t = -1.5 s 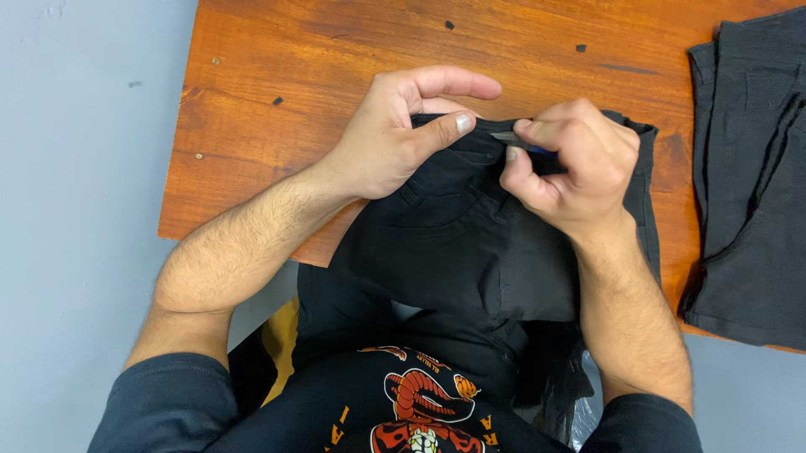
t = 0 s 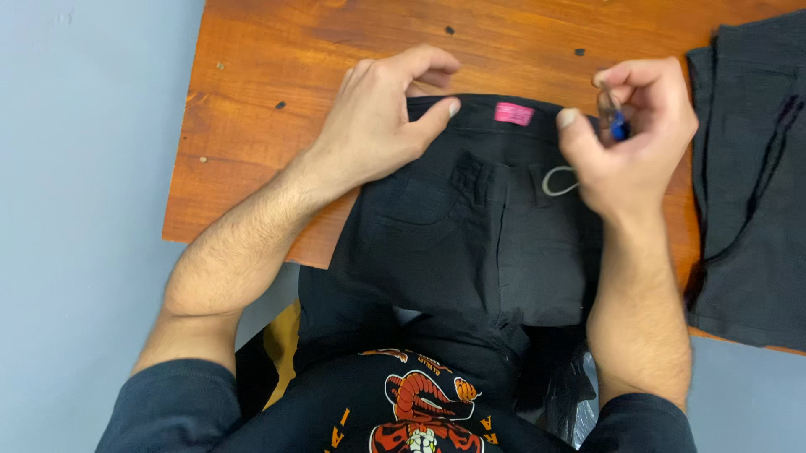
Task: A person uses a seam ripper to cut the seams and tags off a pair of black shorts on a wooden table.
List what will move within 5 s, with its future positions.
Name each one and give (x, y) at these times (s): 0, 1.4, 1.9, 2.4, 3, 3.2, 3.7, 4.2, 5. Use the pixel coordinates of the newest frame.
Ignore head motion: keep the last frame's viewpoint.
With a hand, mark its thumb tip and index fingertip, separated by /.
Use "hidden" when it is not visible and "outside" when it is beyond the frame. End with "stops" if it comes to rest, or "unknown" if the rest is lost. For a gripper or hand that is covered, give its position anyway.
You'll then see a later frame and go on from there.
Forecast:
blue thread snips: (613, 120) (596, 155) (618, 154) stops
left hand: (460, 112)/(463, 82) (244, 191)/(168, 161) (329, 232)/(281, 178) (396, 144)/(399, 101) (406, 171)/(420, 173) (411, 170)/(413, 173) (409, 165)/(406, 167) (405, 143)/(396, 143) (395, 159)/(391, 163)
right hand: (576, 112)/(611, 108) (580, 159)/(604, 174) (606, 141)/(619, 170) (603, 146)/(617, 177) (602, 144)/(618, 172) (601, 144)/(617, 172) (599, 143)/(615, 172) (601, 144)/(617, 174) (607, 145)/(624, 177)

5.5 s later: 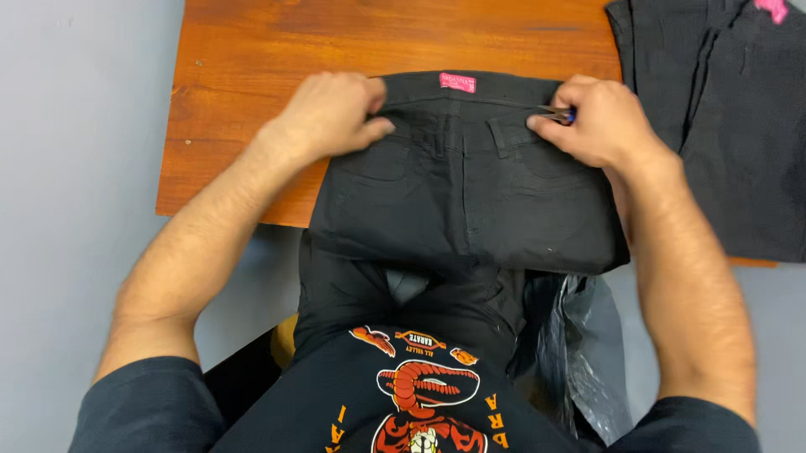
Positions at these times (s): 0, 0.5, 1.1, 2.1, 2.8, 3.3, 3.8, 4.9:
black shorts: (460, 179) (474, 169) (439, 154) (441, 176) stops
blue thread snips: (562, 115) (572, 97) (586, 74) (493, 113) (474, 110) (471, 113) (465, 111) (508, 115)
left hand: (392, 128)/(371, 114) (368, 124)/(348, 119) (323, 58)/(331, 41) (435, 125)/(440, 128) (435, 106)/(434, 109) (437, 106)/(434, 111) (436, 93)/(434, 102) (443, 118)/(455, 118)
right hand: (536, 125)/(565, 126) (592, 123)/(655, 118) (566, 84)/(585, 83) (490, 135)/(500, 125) (471, 129)/(463, 107) (466, 122)/(462, 116) (460, 120)/(462, 110) (487, 137)/(495, 131)

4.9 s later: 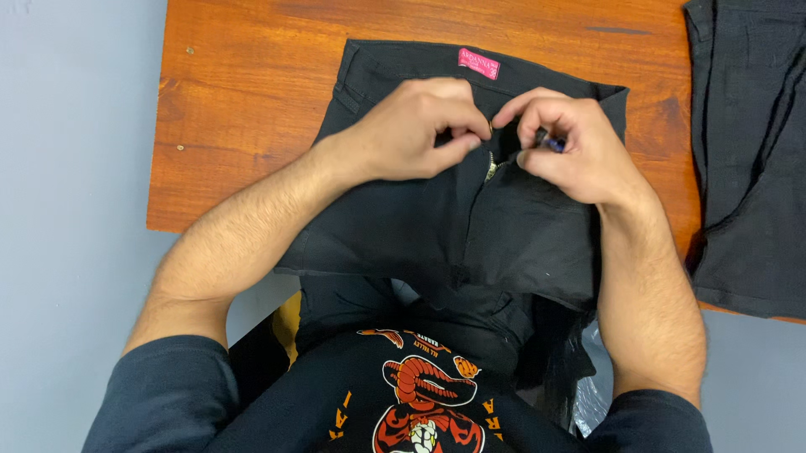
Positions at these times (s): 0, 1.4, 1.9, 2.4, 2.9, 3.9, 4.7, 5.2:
black shorts: (458, 189) (451, 181) (473, 183) (479, 188) (489, 233) (437, 374) (449, 228) (445, 213)
blue thread snips: (550, 142) (551, 132) (630, 114) (652, 128) (716, 183) (641, 291) (562, 92) (547, 86)
right hand: (521, 163)/(532, 162) (517, 135)/(507, 114) (573, 112)/(582, 111) (592, 132)/(594, 133) (648, 210)/(671, 189) (554, 301)/(586, 259) (525, 92)/(522, 77) (495, 105)/(498, 100)

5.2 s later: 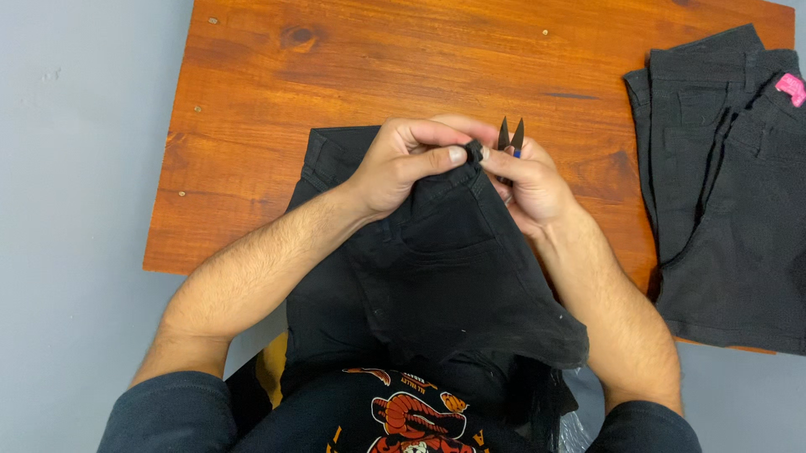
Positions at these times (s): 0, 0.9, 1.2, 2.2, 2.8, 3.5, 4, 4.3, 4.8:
black shorts: (428, 252) (421, 255) (423, 257) (426, 275) outside (537, 397) (448, 239) (438, 234) (438, 234)
blue thread snips: (511, 145) (507, 120) (506, 130) (501, 164) (497, 246) outside (576, 172) (532, 197) (506, 160)
left hand: (469, 157)/(484, 147) (462, 149)/(469, 143) (462, 149)/(472, 145) (470, 192)/(482, 186) outside (257, 305)/(273, 296) (356, 149)/(365, 101) (351, 135)/(374, 119) (417, 189)/(416, 200)
right hand: (469, 159)/(471, 155) (504, 128)/(489, 137) (491, 150)/(475, 170) (483, 191)/(475, 155) (468, 326)/(429, 200) (746, 362)/outside (554, 158)/(547, 157) (516, 191)/(520, 190) (484, 148)/(489, 153)

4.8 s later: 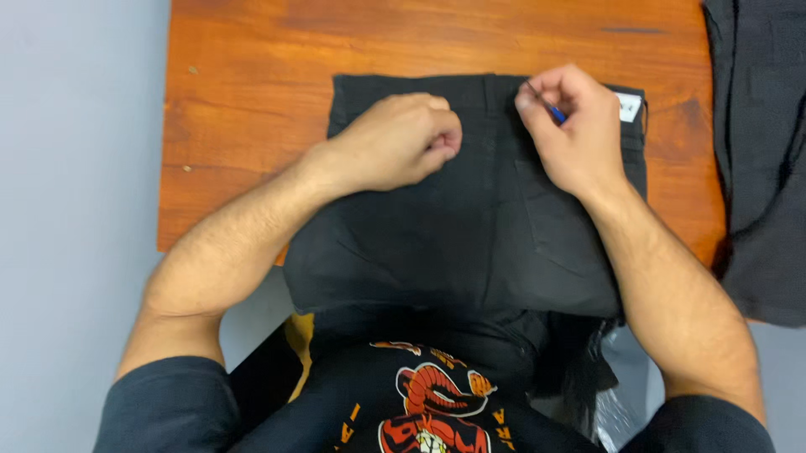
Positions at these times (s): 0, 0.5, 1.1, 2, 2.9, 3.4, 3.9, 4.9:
black shorts: (472, 199) (466, 201) (466, 203) (468, 204) (470, 204) (467, 196) (459, 191) (452, 193)
blue thread snips: (553, 111) (522, 139) (529, 153) (528, 156) (539, 156) (559, 129) (559, 106) (432, 127)
left hand: (446, 149)/(446, 161) (443, 185)/(434, 159) (466, 162)/(472, 153) (474, 166)/(477, 141) (477, 167)/(480, 139) (466, 148)/(473, 149) (337, 104)/(343, 85) (378, 92)/(375, 105)
right hand: (526, 96)/(532, 103) (507, 150)/(505, 129) (511, 164)/(509, 144) (510, 168)/(511, 152) (515, 162)/(520, 154) (541, 140)/(550, 119) (546, 114)/(549, 102) (421, 140)/(418, 117)

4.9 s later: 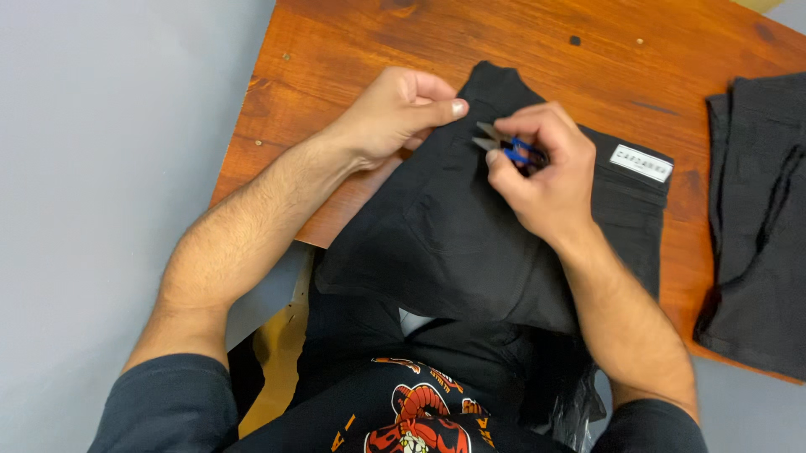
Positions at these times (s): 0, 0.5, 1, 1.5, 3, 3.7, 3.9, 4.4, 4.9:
black shorts: (497, 214) (494, 216) (493, 215) (499, 208) (476, 229) (485, 229) (488, 230) stops
blue thread snips: (511, 148) (502, 160) (504, 163) (609, 141) (624, 178) (694, 185) (703, 192) (741, 220) (709, 214)
left hand: (469, 111)/(459, 123) (474, 122)/(464, 120) (477, 127)/(468, 125) (470, 144)/(474, 110) (563, 180)/(558, 139) (627, 142)/(623, 155) (633, 182)/(623, 192) (605, 154)/(558, 155) (615, 211)/(640, 184)
right hand: (497, 158)/(502, 137) (486, 161)/(495, 151) (491, 160)/(498, 154) (596, 122)/(599, 118) (582, 195)/(595, 184) (624, 212)/(642, 186) (636, 220)/(644, 190) (675, 258)/(681, 197) (645, 241)/(663, 208)

